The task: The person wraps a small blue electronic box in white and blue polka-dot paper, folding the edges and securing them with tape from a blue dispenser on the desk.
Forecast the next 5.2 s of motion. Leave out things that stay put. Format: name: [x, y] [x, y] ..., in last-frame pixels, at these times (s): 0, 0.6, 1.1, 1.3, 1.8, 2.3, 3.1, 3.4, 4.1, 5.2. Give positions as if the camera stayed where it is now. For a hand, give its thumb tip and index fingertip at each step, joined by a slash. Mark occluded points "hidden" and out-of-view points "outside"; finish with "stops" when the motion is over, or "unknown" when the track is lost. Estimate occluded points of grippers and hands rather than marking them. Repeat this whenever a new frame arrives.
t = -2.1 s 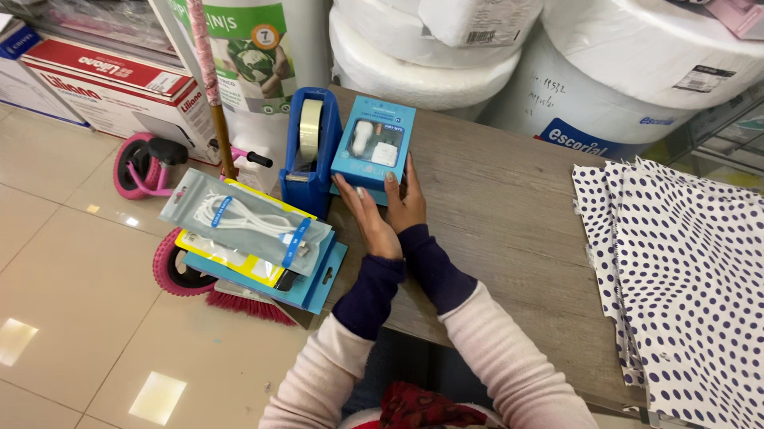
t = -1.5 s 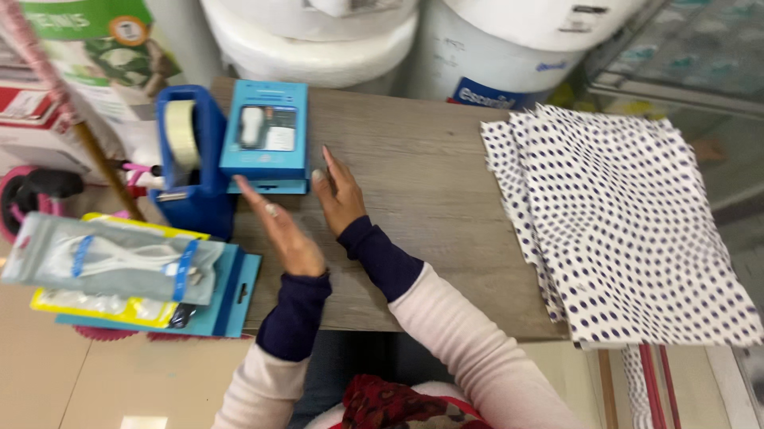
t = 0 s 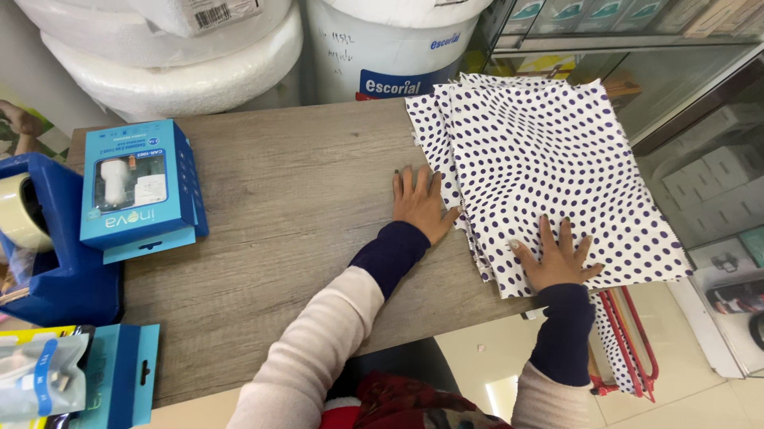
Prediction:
polka-dot wrapping paper sheet: [559, 185] [559, 185] [559, 185] [559, 185] [559, 185] [559, 185] [559, 185] [552, 190] [530, 161] [418, 212]
left hand: [460, 209]/[438, 174] [384, 225]/[355, 190] [314, 329]/[267, 278] [330, 313]/[286, 258] [328, 308]/[291, 259] [328, 308]/[287, 259] [327, 307]/[284, 262] [325, 308]/[289, 262] [322, 313]/[291, 266] [234, 240]/[247, 218]
right hand: [514, 243]/[544, 220] [430, 248]/[453, 209] [349, 302]/[361, 243] [345, 304]/[358, 244] [343, 303]/[357, 245] [343, 300]/[355, 245] [452, 249]/[484, 206] [485, 264]/[507, 226] [547, 233]/[560, 204] [587, 227]/[550, 177]

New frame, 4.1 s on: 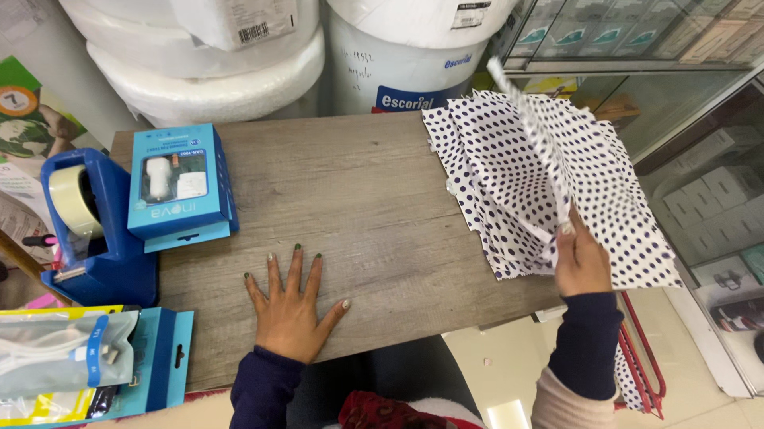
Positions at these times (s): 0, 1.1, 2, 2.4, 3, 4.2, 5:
blue Inova charger box: [175, 179] [175, 179] [175, 179] [175, 179] [172, 178] [353, 226] [337, 269]
polka-dot wrapping paper sheet: [543, 167] [439, 212] [371, 256] [366, 253] [363, 239] stops
left hand: [347, 303]/[318, 258] [271, 228]/[279, 211] [288, 335]/[196, 323] [283, 337]/[228, 330] [329, 350]/[306, 306] [332, 342]/[315, 303] [340, 338]/[312, 297]
right hand: [563, 229]/[574, 203] [602, 220]/[565, 178] [475, 168]/[491, 126] [365, 300]/[340, 234] [178, 183]/[236, 148] [376, 233]/[392, 217] [495, 248]/[518, 242]

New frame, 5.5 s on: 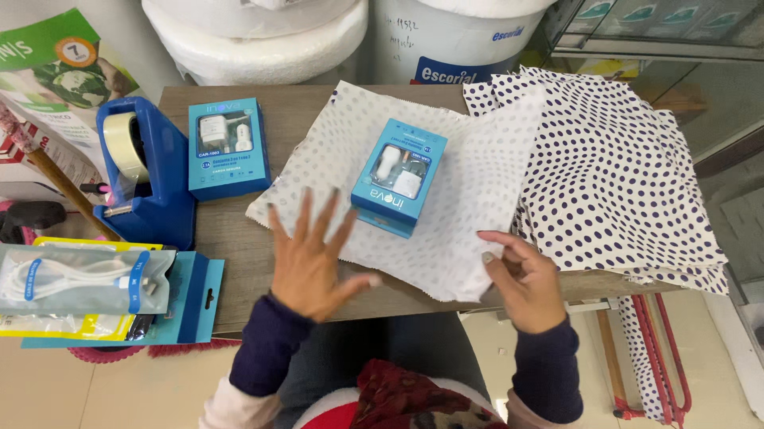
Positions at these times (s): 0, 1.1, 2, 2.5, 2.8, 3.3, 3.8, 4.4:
polka-dot wrapping paper sheet: [412, 197] [369, 212] [359, 219] [363, 235] [367, 239] [363, 217] [372, 230] [379, 250]
left hand: [379, 286]/[355, 217] [293, 234]/[262, 211] [357, 262]/[304, 195] [370, 303]/[372, 316] [361, 318]/[364, 335] [351, 264]/[360, 271] [347, 254]/[354, 250] [285, 213]/[288, 229]
right hand: [493, 263]/[484, 239] [387, 239]/[376, 204] [417, 203]/[408, 156] [429, 135]/[420, 116] [401, 139]/[398, 130] [444, 151]/[443, 155] [445, 243]/[430, 240] [464, 225]/[461, 225]

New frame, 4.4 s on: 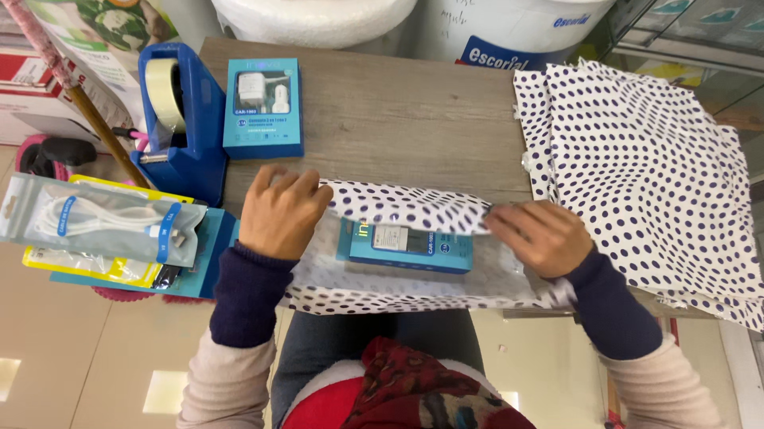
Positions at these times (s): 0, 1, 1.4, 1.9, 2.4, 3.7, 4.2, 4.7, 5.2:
polka-dot wrapping paper sheet: [408, 238] [409, 231] [416, 230] [416, 235] [412, 233] [423, 247] [428, 249] [425, 234] [426, 210]
left hand: [314, 186]/[315, 203] [368, 235]/[385, 214] [367, 237]/[386, 212] [369, 236]/[384, 214] [370, 236]/[382, 215] [297, 174]/[314, 151] [302, 167]/[305, 178] [353, 362]/[381, 297] [337, 249]/[341, 243]
right hand: [496, 224]/[492, 223] [482, 221]/[474, 197] [516, 247]/[500, 174] [529, 203]/[522, 191] [516, 191]/[520, 187] [456, 241]/[434, 210] [456, 241]/[437, 211] [451, 233]/[432, 202] [442, 227]/[417, 206]

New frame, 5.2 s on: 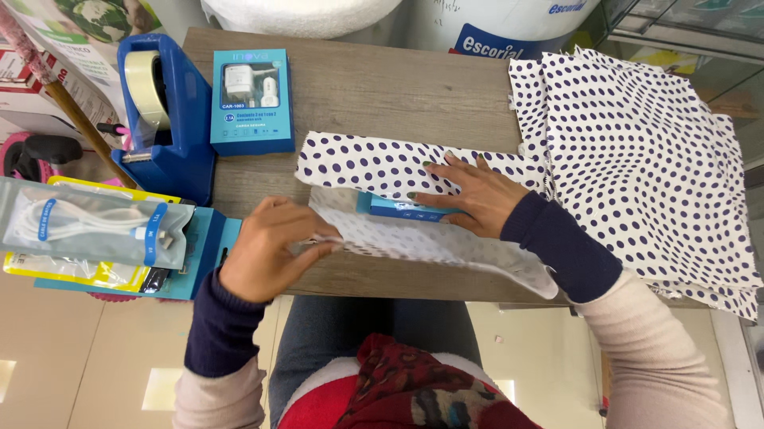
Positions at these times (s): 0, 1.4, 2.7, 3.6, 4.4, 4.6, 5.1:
polka-dot wrapping paper sheet: [424, 203] [430, 177] [417, 183] [411, 193] stops
left hand: [334, 244]/[338, 239] [317, 180]/[312, 183] [416, 195]/[407, 161] [338, 193]/[307, 152] [297, 199]/[239, 168] [289, 197]/[234, 161] [384, 205]/[390, 178]
right hand: [441, 219]/[415, 199] [503, 152]/[488, 166] [530, 184]/[537, 142] [397, 207]/[402, 170] [393, 203]/[403, 169] [392, 204]/[402, 171] [395, 210]/[403, 179]

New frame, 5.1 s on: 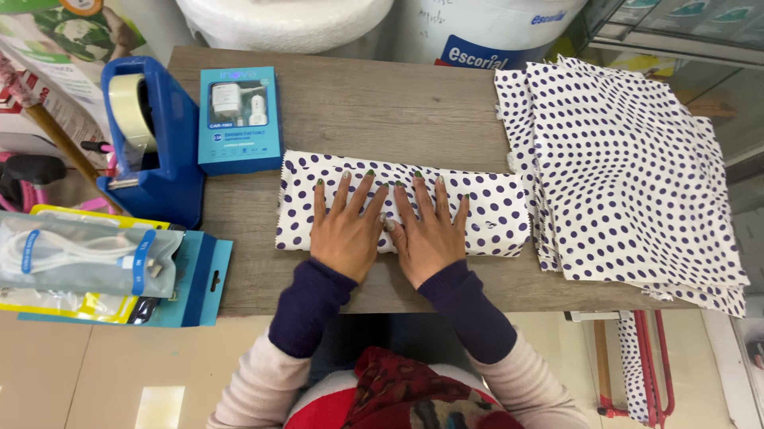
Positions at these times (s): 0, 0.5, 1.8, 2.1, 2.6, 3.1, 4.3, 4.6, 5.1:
polka-dot wrapping paper sheet: [403, 205] [402, 208] [397, 215] [392, 219] [395, 217] [399, 215] stops
left hand: [379, 216]/[384, 190] [385, 196]/[380, 169] [382, 228]/[384, 196] [380, 229]/[382, 199] [381, 229]/[383, 199] [384, 228]/[385, 197] [384, 217]/[381, 187] stops
right hand: [390, 221]/[397, 190] [384, 236]/[402, 197] [527, 186]/[544, 162] [506, 205]/[500, 174] [508, 203]/[505, 162] [502, 191]/[504, 179] [500, 184]/[505, 159] [497, 185]/[503, 160] [399, 224]/[400, 193]

